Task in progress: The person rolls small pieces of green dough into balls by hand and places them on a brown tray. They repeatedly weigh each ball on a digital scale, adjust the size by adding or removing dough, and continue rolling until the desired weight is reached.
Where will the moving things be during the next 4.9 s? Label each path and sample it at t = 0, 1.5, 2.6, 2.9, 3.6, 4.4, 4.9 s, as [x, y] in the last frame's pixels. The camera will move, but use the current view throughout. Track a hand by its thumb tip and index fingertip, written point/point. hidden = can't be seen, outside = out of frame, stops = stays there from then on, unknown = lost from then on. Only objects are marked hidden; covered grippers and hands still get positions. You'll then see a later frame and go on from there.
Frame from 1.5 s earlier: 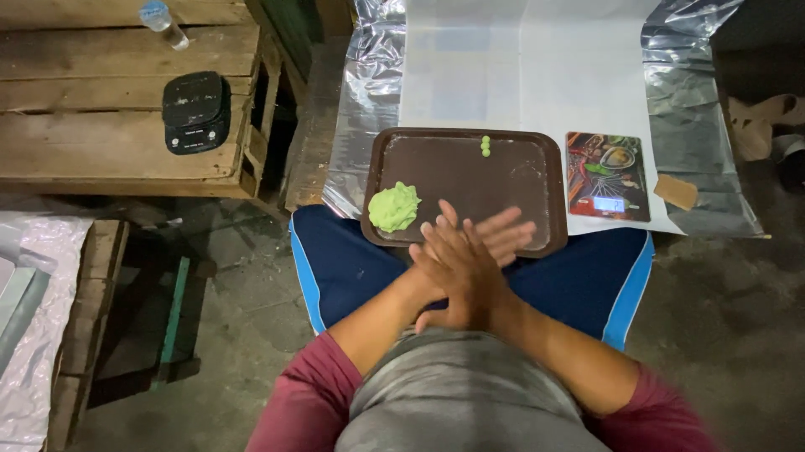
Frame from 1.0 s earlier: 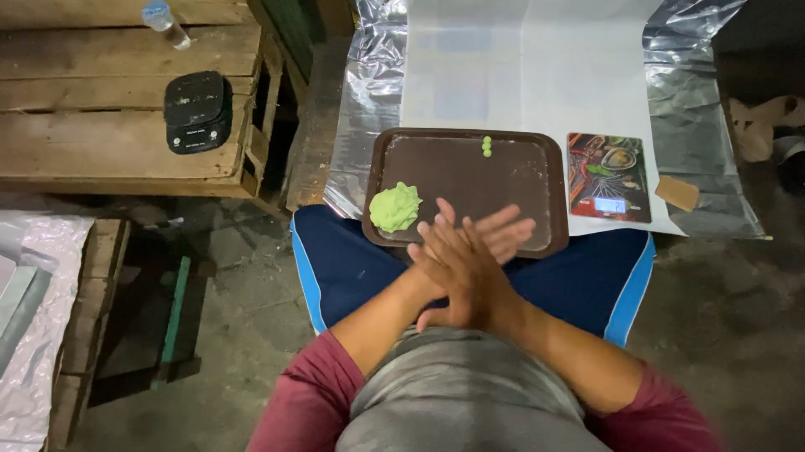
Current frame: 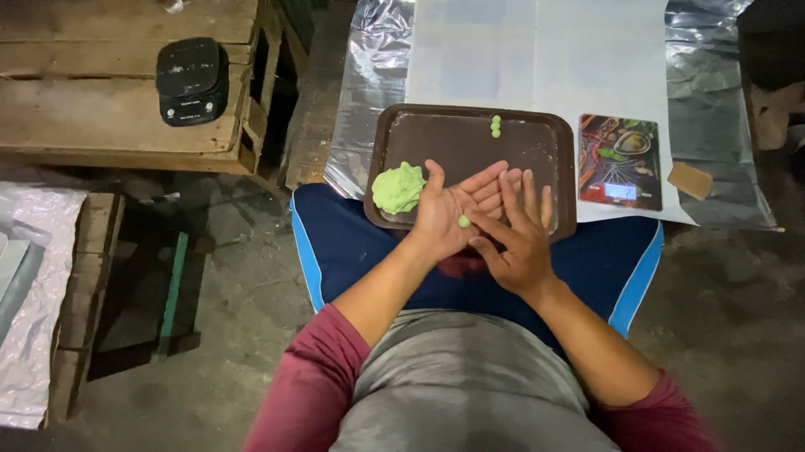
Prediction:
small green dough ball: [464, 221] [495, 141] [492, 134] stops
small green dough piece: hidden hidden hidden hidden [441, 210] [481, 213] [480, 207]
left hand: [422, 161]/[505, 164] [407, 192]/[451, 195] [408, 200]/[396, 159] [407, 198]/[397, 160] [409, 193]/[399, 160] [400, 193]/[388, 159] [410, 194]/[390, 156]
right hand: [466, 241]/[467, 210] [491, 145]/[499, 135] [418, 192]/[417, 176] [410, 191]/[409, 178] [436, 214]/[435, 206] [481, 212]/[479, 202] [487, 206]/[484, 200]

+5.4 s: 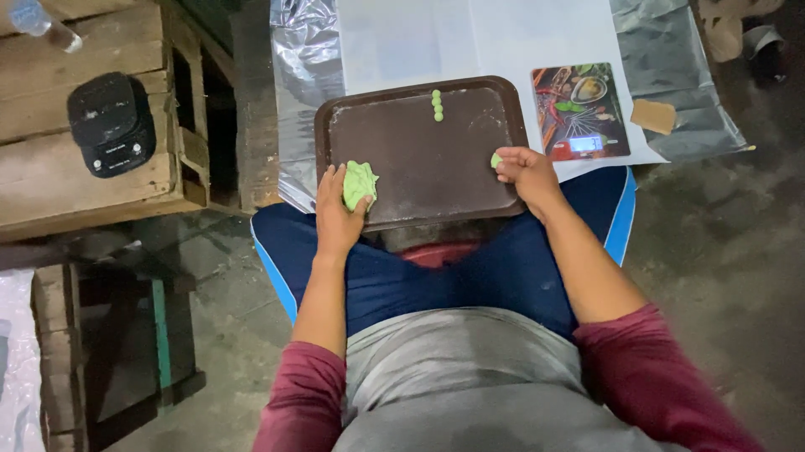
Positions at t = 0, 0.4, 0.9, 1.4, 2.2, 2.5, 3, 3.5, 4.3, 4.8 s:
small green dough piece: [496, 161] [517, 144] hidden hidden [407, 180] [414, 201] [409, 208] [411, 204] [592, 95] [591, 99]
left hand: [369, 196]/[341, 164] [362, 192]/[345, 166] [364, 191]/[352, 177] [369, 198]/[355, 176] [369, 193]/[355, 173] [409, 206]/[403, 189] [412, 211]/[409, 206] [410, 207]/[410, 195] [408, 208]/[398, 188] [408, 208]/[402, 193]
right hand: [501, 165]/[500, 151] [518, 148]/[519, 135] [375, 189]/[372, 177] [354, 188]/[368, 178] [405, 178]/[402, 169] [421, 200]/[415, 190] [412, 203]/[409, 203] [410, 199]/[404, 199] [592, 98]/[592, 90] [603, 97]/[593, 97]

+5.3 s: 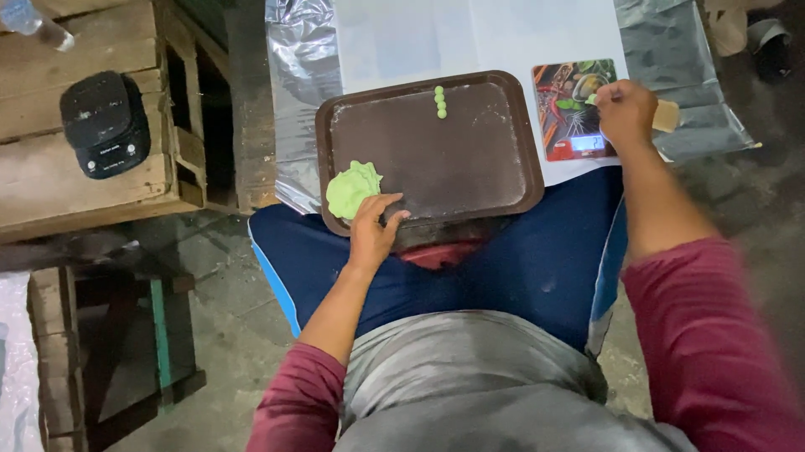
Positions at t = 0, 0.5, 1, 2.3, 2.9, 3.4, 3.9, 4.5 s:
right hand: [603, 96]/[595, 98] [602, 94]/[596, 97] [606, 94]/[602, 94] [612, 84]/[607, 86] [614, 76]/[608, 79] [615, 78]/[606, 82] [603, 94]/[600, 86] [596, 98]/[594, 96]

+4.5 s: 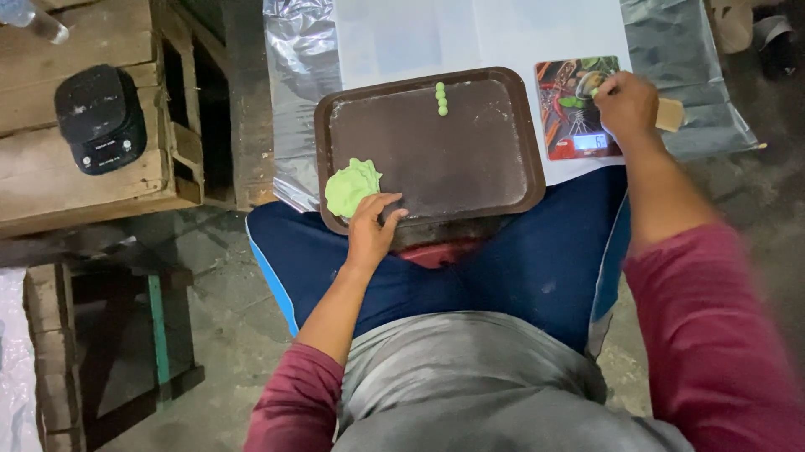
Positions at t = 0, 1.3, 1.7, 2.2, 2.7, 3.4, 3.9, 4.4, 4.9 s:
small green dough piece: [595, 93] [432, 222] [514, 135] [585, 107] [586, 109] [586, 109] [510, 163] [435, 217] [430, 221]
left hand: [405, 210]/[400, 196] [432, 228]/[427, 226] [365, 190]/[366, 188] [355, 184]/[333, 171] [356, 184]/[335, 170] [357, 183]/[351, 182] [358, 182]/[357, 176] [430, 218]/[431, 213] [433, 224]/[424, 224]
right hand: [599, 94]/[598, 93] [433, 225]/[431, 218] [528, 136]/[525, 130] [593, 107]/[593, 99] [505, 187]/[503, 181] [563, 130]/[564, 127] [543, 125]/[550, 126] [439, 218]/[433, 212] [434, 222]/[432, 219]

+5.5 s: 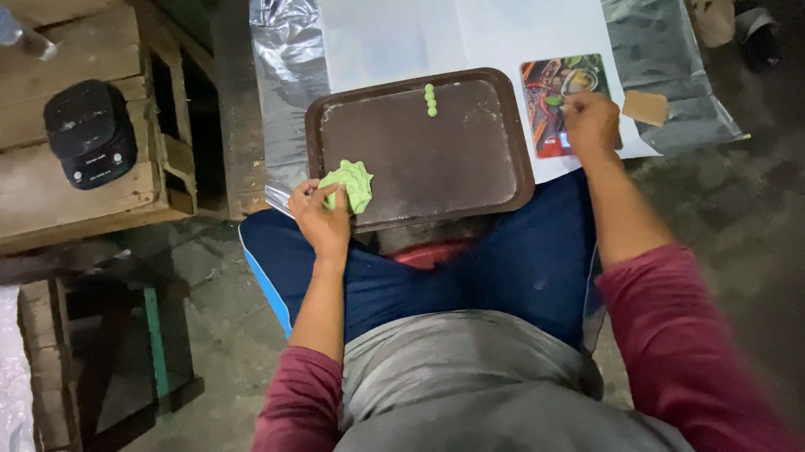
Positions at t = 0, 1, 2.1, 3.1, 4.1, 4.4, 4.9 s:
left hand: [339, 188]/[335, 188] [339, 185]/[322, 173] [403, 193]/[422, 181] [374, 190]/[442, 178] [391, 225]/[408, 194] [346, 191]/[436, 178] [356, 200]/[445, 182]
right hand: [563, 107]/[566, 101] [457, 209]/[455, 204] [415, 228]/[441, 237] [395, 270]/[383, 179] [385, 336]/[368, 229] [397, 301]/[388, 197] [391, 304]/[379, 199]

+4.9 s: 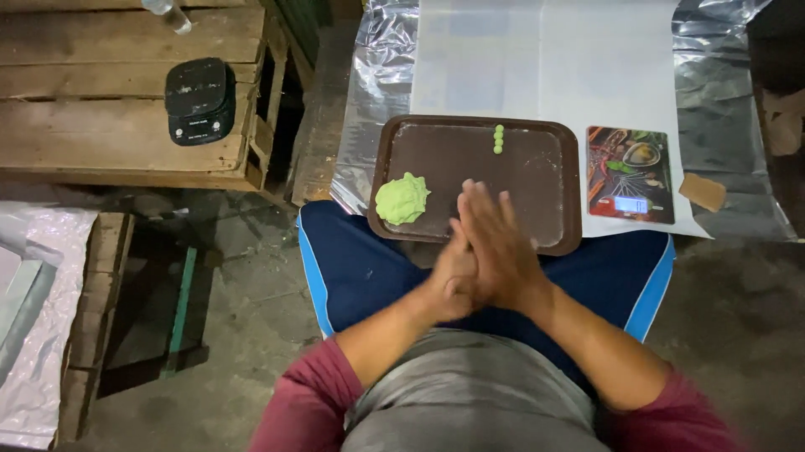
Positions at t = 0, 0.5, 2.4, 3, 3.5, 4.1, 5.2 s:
left hand: [426, 205]/[509, 208] [426, 181]/[501, 196] [490, 225]/[476, 212] [428, 254]/[495, 214] [441, 212]/[521, 222] [425, 198]/[502, 200] [455, 257]/[500, 214]
right hand: [438, 303]/[452, 206] [429, 307]/[436, 217] [437, 317]/[436, 233] [425, 328]/[429, 248] [421, 341]/[416, 263] [435, 313]/[443, 235] [439, 308]/[459, 210]

